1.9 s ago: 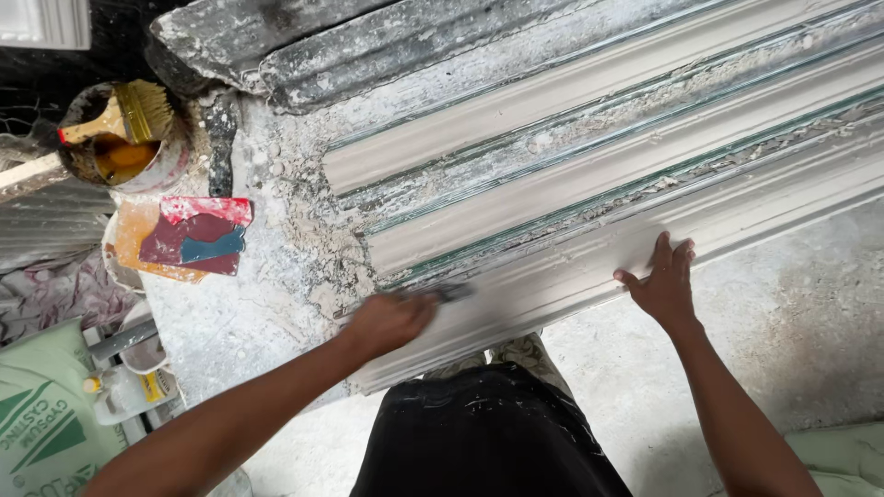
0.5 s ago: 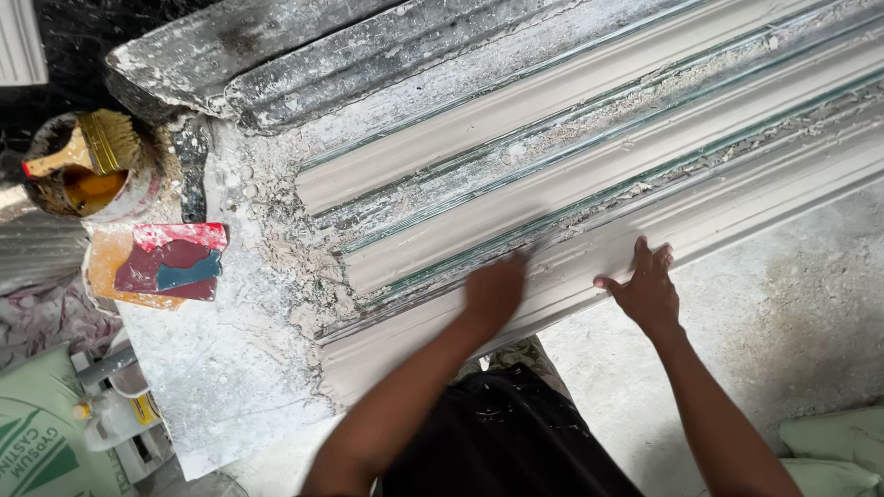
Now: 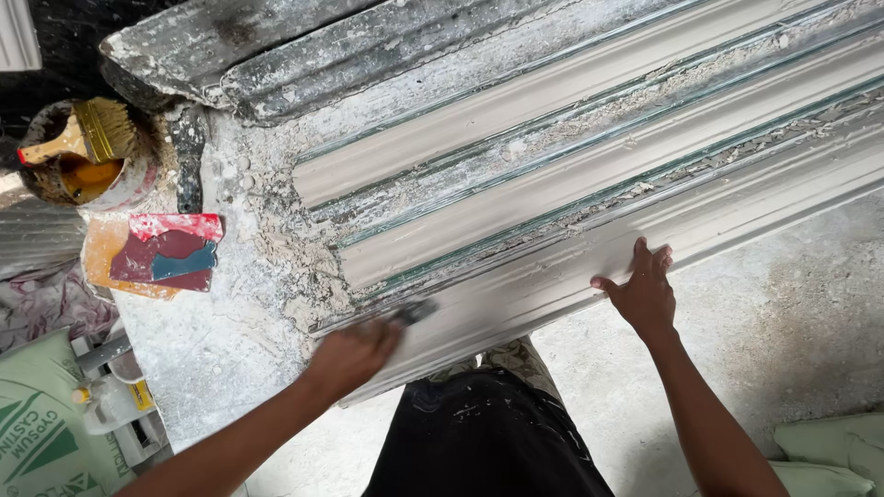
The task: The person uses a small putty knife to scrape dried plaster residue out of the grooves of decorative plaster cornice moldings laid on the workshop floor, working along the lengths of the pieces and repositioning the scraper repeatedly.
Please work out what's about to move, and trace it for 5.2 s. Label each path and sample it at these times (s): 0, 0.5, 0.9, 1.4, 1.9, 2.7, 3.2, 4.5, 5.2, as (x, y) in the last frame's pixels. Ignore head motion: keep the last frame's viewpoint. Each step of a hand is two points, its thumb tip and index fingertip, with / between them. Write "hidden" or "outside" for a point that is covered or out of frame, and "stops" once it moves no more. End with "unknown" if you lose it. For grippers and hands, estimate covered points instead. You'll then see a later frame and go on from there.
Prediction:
small putty knife: (412, 313) (446, 294) (600, 234) (604, 225) (452, 255) (536, 227) (487, 269) (507, 245) (522, 237)
left hand: (373, 336)/(398, 317) (415, 314)/(433, 297) (591, 250)/(583, 250) (580, 246)/(577, 244) (442, 276)/(430, 258) (521, 249)/(526, 223) (436, 299)/(478, 276) (491, 271)/(493, 246) (499, 259)/(506, 236)
right hand: (588, 282)/(644, 238) (584, 282)/(641, 238) (580, 281)/(637, 237) (554, 286)/(609, 247) (664, 219)/(715, 181) (668, 221)/(743, 182) (665, 225)/(738, 187) (663, 230)/(734, 192) (661, 234)/(732, 197)

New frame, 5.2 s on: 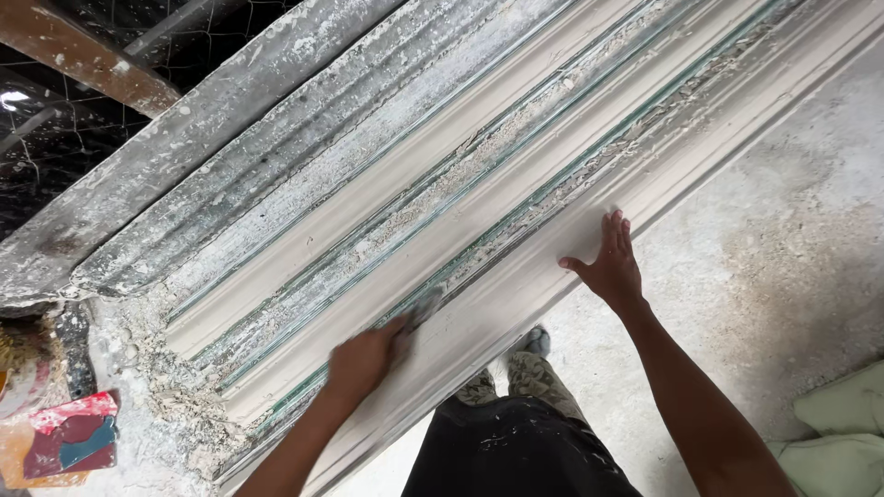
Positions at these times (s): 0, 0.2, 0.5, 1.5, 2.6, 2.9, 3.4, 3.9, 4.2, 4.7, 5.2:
small putty knife: (421, 309) (413, 316) (584, 171) (577, 196) (559, 190) (620, 146) (635, 162) (544, 196) (625, 137) (556, 194) (650, 132)
left hand: (402, 338)/(407, 313) (405, 338)/(404, 315) (574, 190)/(573, 176) (551, 218)/(562, 206) (546, 207)/(546, 190) (613, 160)/(611, 150) (622, 189)/(617, 191) (545, 212)/(535, 192) (607, 160)/(606, 144) (549, 211)/(539, 194) (618, 164)/(638, 140)
right hand: (558, 263)/(610, 211) (555, 268)/(607, 216) (543, 271)/(585, 226) (618, 206)/(665, 154) (627, 199)/(675, 147) (630, 196)/(677, 144) (620, 209)/(666, 160) (703, 152)/(720, 118) (681, 136)/(720, 86) (685, 144)/(730, 95) (691, 141)/(733, 92)

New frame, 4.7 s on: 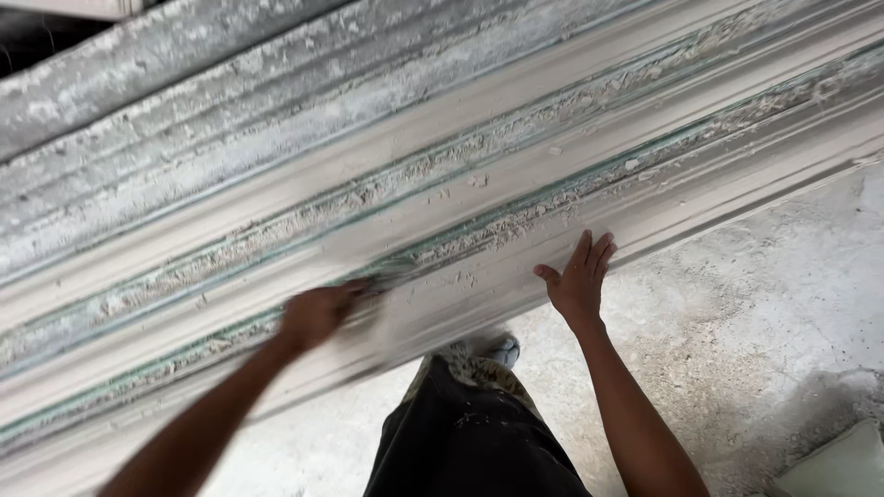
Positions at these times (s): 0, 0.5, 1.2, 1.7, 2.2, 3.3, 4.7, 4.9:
small putty knife: (383, 282) (489, 248) (517, 245) (610, 201) (408, 264) (597, 186) (610, 186) (605, 191)
left hand: (363, 299)/(369, 277) (447, 271)/(475, 253) (478, 258)/(507, 243) (576, 217)/(582, 212) (399, 279)/(397, 262) (579, 202)/(584, 184) (598, 198)/(589, 192) (591, 202)/(597, 184)
right hand: (530, 266)/(591, 229) (531, 267)/(589, 229) (529, 272)/(584, 237) (515, 283)/(559, 249) (620, 220)/(678, 175) (635, 220)/(710, 178) (632, 235)/(703, 195) (630, 231)/(702, 191)

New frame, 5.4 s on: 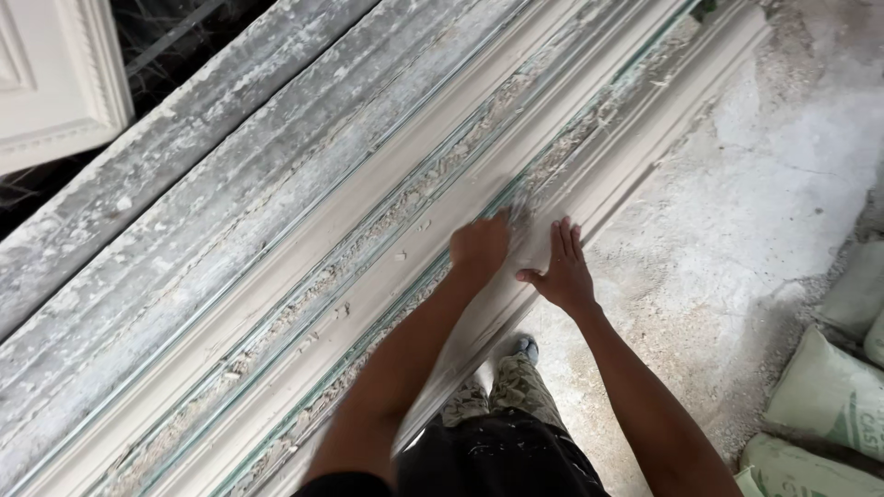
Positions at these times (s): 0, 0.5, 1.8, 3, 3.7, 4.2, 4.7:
small putty knife: (517, 211) (438, 313) (528, 214) (545, 182) (592, 161) (599, 148) (566, 183)
left hand: (498, 230)/(500, 215) (398, 356)/(425, 325) (503, 240)/(512, 229) (544, 196)/(530, 204) (573, 180)/(571, 181) (580, 168)/(577, 171) (555, 210)/(556, 204)
right hand: (513, 276)/(557, 220) (506, 286)/(548, 235) (591, 188)/(631, 134) (597, 182)/(636, 126) (594, 193)/(634, 136) (593, 198)/(639, 139) (588, 205)/(631, 153)

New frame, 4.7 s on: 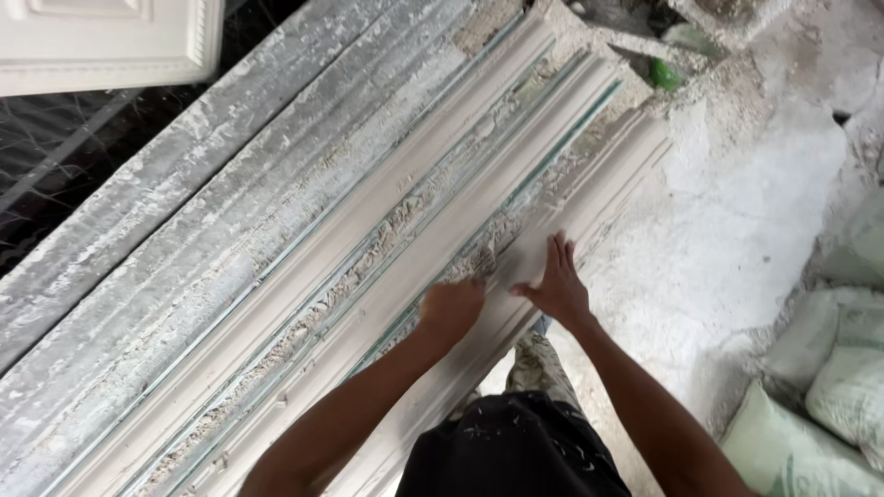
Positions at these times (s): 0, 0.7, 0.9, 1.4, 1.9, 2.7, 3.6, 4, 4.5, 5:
small putty knife: (483, 276) (487, 278) (463, 302) (510, 249) (491, 253) (523, 232) (543, 214) (552, 204) (564, 188) (591, 152)
left hand: (472, 305)/(473, 297) (458, 313)/(460, 297) (462, 308)/(465, 293) (485, 291)/(484, 278) (481, 280)/(472, 271) (490, 261)/(495, 246) (514, 238)/(517, 226) (524, 222)/(527, 211) (552, 190)/(551, 188) (560, 171)/(557, 173)
right hand: (510, 292)/(554, 236) (548, 268)/(545, 245) (576, 208)/(590, 171) (575, 200)/(611, 151) (570, 212)/(612, 155) (570, 218)/(610, 163) (567, 230)/(608, 174) (564, 237)/(612, 178) (562, 243)/(610, 185) (561, 243)/(607, 185)

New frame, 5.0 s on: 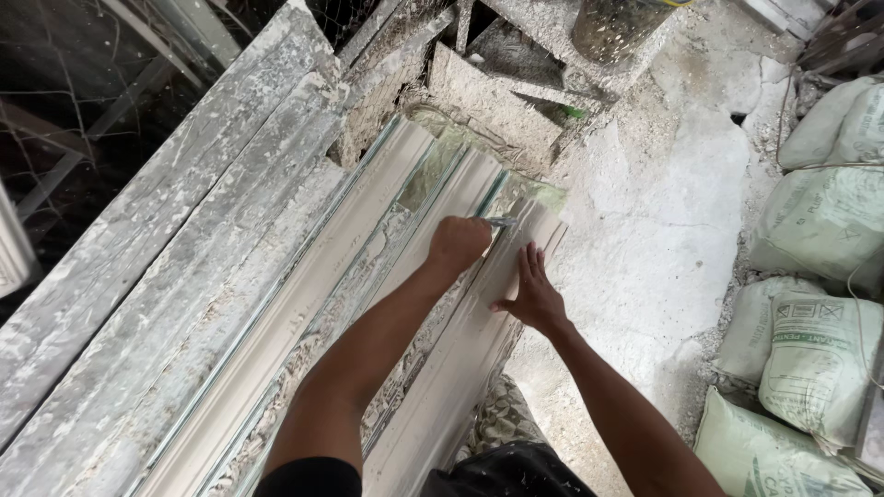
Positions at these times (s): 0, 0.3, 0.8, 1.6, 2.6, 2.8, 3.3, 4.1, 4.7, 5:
small putty knife: (500, 222) (490, 243) (506, 216) (417, 367) (381, 372) (392, 378) (408, 350) (414, 357) (457, 298) (470, 280)
long plaster cornice molding: (459, 352) (459, 352) (459, 352) (459, 352) (413, 442) (415, 441) (426, 412) (455, 399) (474, 379) (471, 379)
left hand: (474, 245)/(471, 247) (477, 251)/(472, 251) (481, 229)/(481, 234) (411, 404)/(403, 376) (385, 414)/(375, 390) (388, 424)/(385, 403) (392, 386)/(400, 362) (390, 386)/(400, 361) (431, 342)/(434, 318) (452, 311)/(453, 294)
right hand: (490, 313)/(525, 246) (490, 317)/(524, 247) (489, 312)/(524, 246) (494, 296)/(530, 233) (544, 218)/(537, 220) (547, 221)/(540, 223) (544, 223)/(537, 230) (568, 242)/(560, 250) (581, 247)/(571, 252) (572, 245)/(564, 253)

